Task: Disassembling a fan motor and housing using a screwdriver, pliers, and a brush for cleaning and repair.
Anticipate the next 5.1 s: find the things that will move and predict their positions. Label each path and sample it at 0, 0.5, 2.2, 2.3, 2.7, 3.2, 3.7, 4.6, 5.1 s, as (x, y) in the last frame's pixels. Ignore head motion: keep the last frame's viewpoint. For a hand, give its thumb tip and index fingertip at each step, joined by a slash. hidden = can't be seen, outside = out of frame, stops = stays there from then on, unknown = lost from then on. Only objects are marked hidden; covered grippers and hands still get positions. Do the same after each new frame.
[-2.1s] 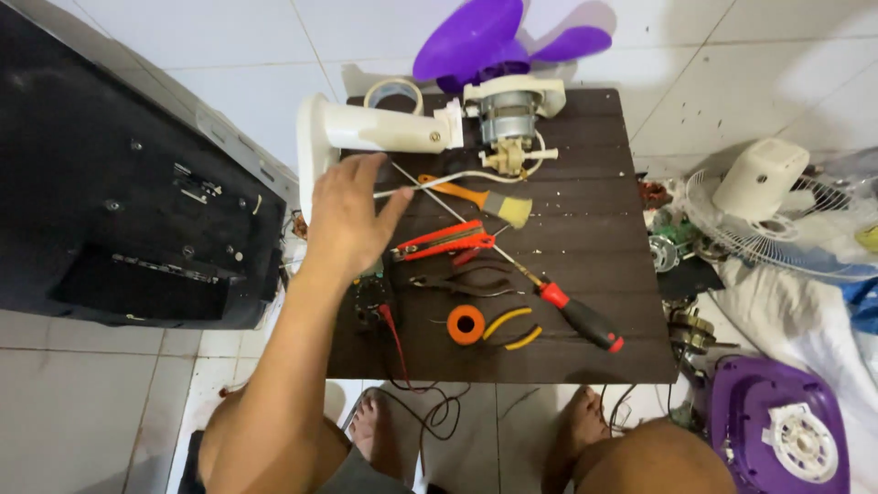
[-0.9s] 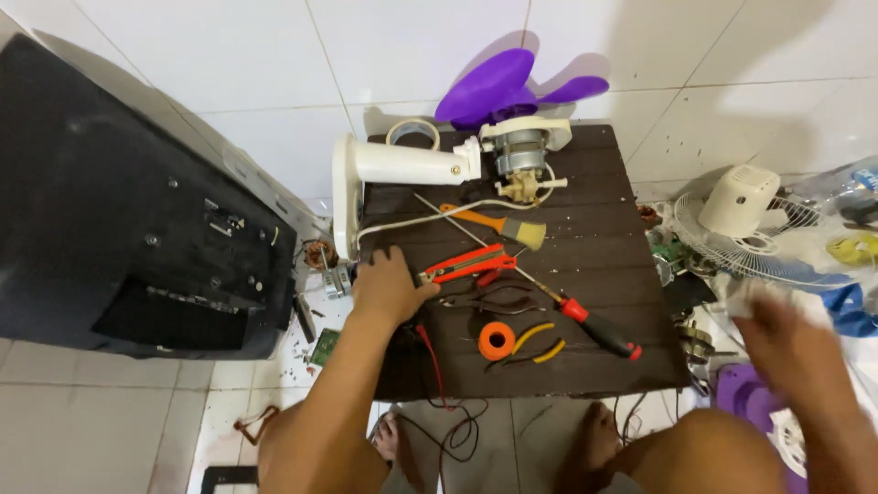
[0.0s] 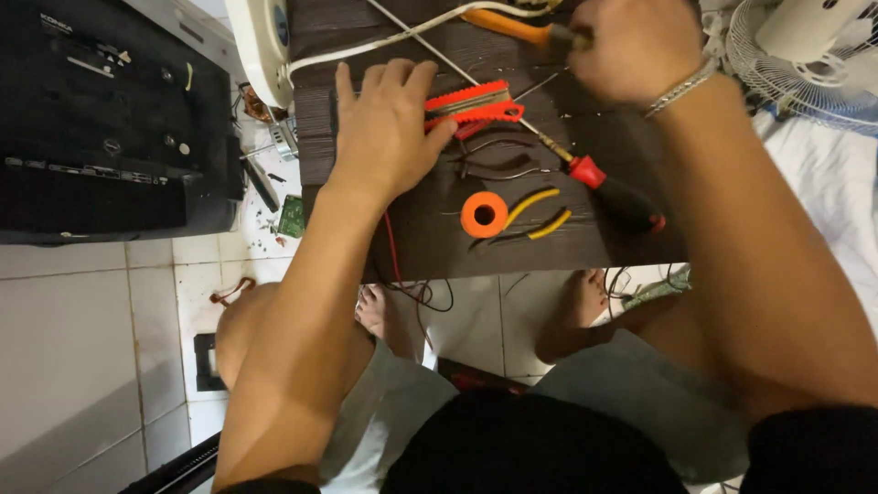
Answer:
orange-handled paintbrush: (546, 36) outside outside outside (674, 9) (682, 14) (681, 13) (711, 15) (718, 16)
left hand: (445, 122)/(427, 68) (446, 111)/(437, 87) unknown
right hand: (582, 54)/(587, 38) (673, 23)/outside (619, 34)/(627, 39) (625, 33)/(628, 44) (644, 38)/(641, 53) (647, 33)/(642, 41) (646, 29)/(640, 43) (673, 27)/(637, 61) (693, 11)/(641, 61)

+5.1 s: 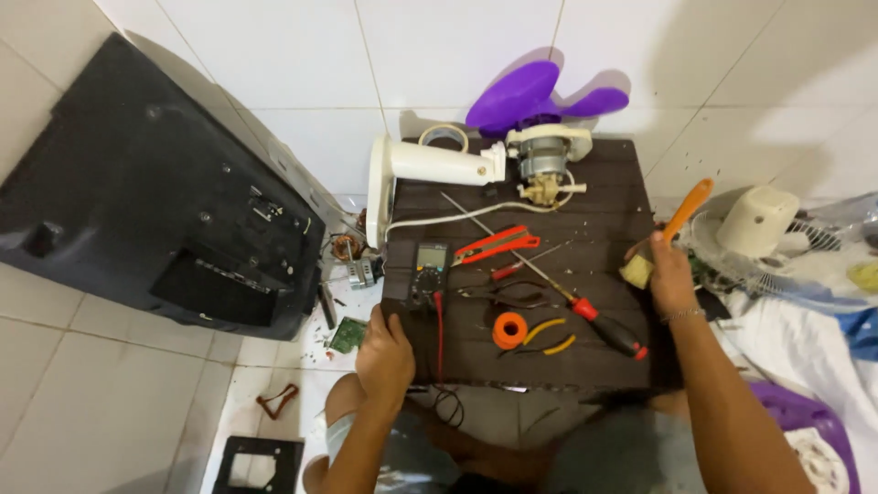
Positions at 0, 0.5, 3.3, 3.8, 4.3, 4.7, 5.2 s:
orange-handled paintbrush: (667, 233) (665, 239) (619, 251) stops
white fan stand with motor: (481, 167) (481, 167) (481, 167) (478, 170) (493, 182) (472, 184) (471, 184)
purple three-blade fan propeller: (538, 104) (538, 104) (541, 90) (549, 119) (557, 131) (553, 132) (546, 131)
right hand: (655, 227)/(626, 252) (656, 239)/(628, 259) (605, 93)/(601, 86) (612, 143)/(610, 136) (629, 163)/(620, 156) (631, 188)/(614, 159) (634, 152)/(637, 142)

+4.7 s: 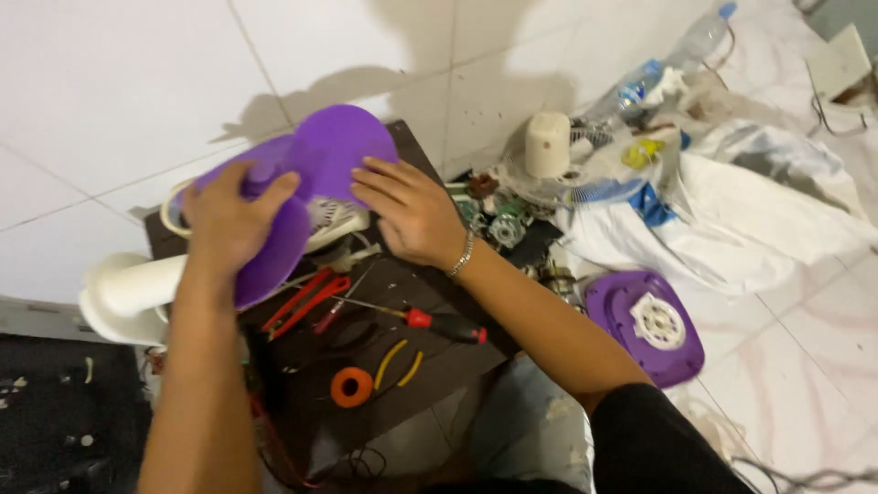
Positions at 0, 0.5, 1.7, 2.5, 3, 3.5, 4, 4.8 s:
white fan stand with motor: (226, 269) (223, 271) (199, 307) (228, 296) (245, 290) (244, 290) (244, 288) (236, 293)
purple three-blade fan propeller: (274, 181) (266, 183) (283, 182) (281, 190) (270, 197) (272, 197) (269, 203) (275, 196)
small purple blade cap: (261, 173) (261, 173) hidden hidden (236, 175) (243, 178) (249, 186) (281, 128)
left hand: (293, 174)/(254, 167) (282, 179)/(251, 170) (284, 186)/(242, 151) (294, 192)/(216, 155) (288, 192)/(211, 166) (298, 195)/(228, 163) (295, 196)/(244, 174) (294, 192)/(260, 171)
right hand: (386, 203)/(351, 184) (369, 166)/(374, 150) (209, 186)/(226, 170) (245, 189)/(255, 166) (241, 159)/(269, 163) (229, 160)/(279, 172) (236, 159)/(279, 165) (257, 129)/(284, 117)

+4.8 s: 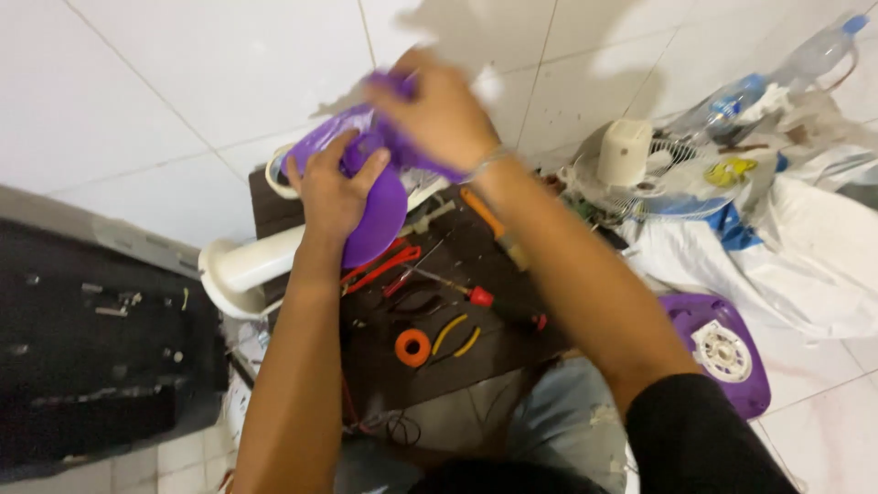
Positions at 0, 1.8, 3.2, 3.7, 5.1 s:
white fan stand with motor: (316, 244) (316, 239) (309, 230) (307, 233) (318, 225)
purple three-blade fan propeller: (368, 156) (351, 160) (334, 167) (332, 170) (342, 158)
small purple blade cap: (391, 89) (494, 191) stops
white fan grille with motor cover: (639, 176) (639, 176) (661, 151) (665, 149) (640, 165)
right hand: (375, 86)/(395, 80) (828, 382)/(832, 400) (662, 220)/(661, 215) (657, 230)/(653, 216) (658, 194)/(656, 206)

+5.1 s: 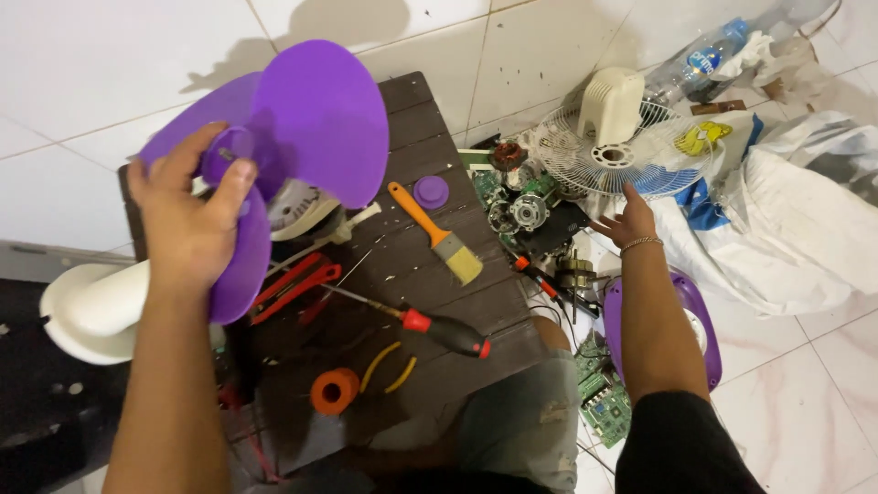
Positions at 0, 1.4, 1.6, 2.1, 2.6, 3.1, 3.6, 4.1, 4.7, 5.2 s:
white fan stand with motor: (171, 281) (205, 283) (210, 276) (312, 181) (292, 184) (219, 257) stops
purple three-blade fan propeller: (239, 156) (299, 143) (268, 113) (176, 162) (196, 214) (388, 167) (625, 129) stops
left hand: (255, 166)/(219, 128) (270, 154)/(230, 156) (174, 87)/(195, 133) (99, 195)/(193, 199) (159, 303)/(208, 281) (304, 303)/(318, 289) outside/(68, 472) (159, 487)/(135, 462) (277, 420)/(207, 401) (248, 418)/(204, 391)
right hand: (629, 183)/(626, 193) (295, 198)/(316, 146) (320, 205)/(326, 160) (312, 166)/(317, 141) (330, 160)/(345, 149) (514, 218)/(505, 181) (648, 189)/(643, 181) (574, 222)/(571, 203) (445, 264)/(443, 235) (441, 215)/(453, 193)

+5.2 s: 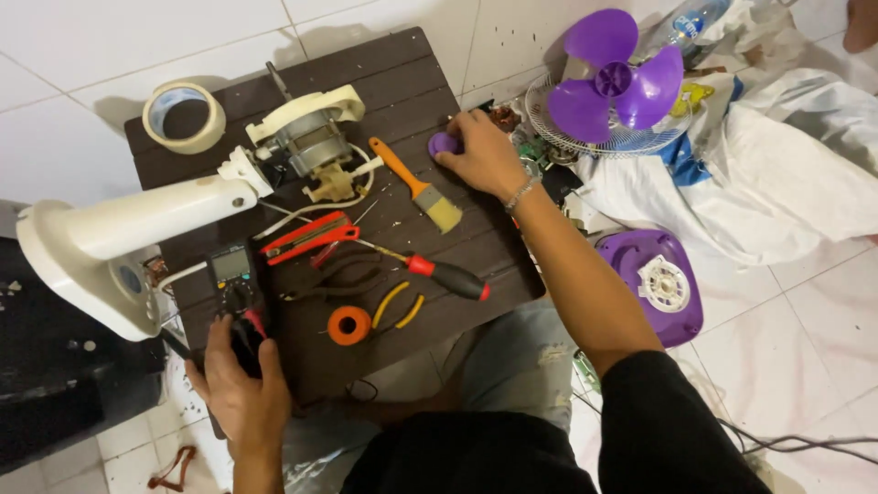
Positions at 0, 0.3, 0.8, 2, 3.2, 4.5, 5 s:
white fan stand with motor: (233, 191) (233, 191) (233, 191) (231, 198) (242, 183) (237, 166) (221, 184)
small purple blade cap: (442, 145) (513, 110) hidden hidden hidden hidden hidden
left hand: (268, 346)/(225, 320) (269, 347)/(226, 320) (259, 347)/(225, 316) (231, 249)/(200, 204) (216, 218)/(220, 179) (224, 213)/(212, 149) (197, 320)/(171, 294)
right hand: (443, 158)/(453, 137) (514, 115)/(523, 105) (668, 130)/(677, 131) (458, 247)/(452, 237) (466, 242)/(459, 240) (474, 234)/(462, 229) (466, 244)/(454, 242)

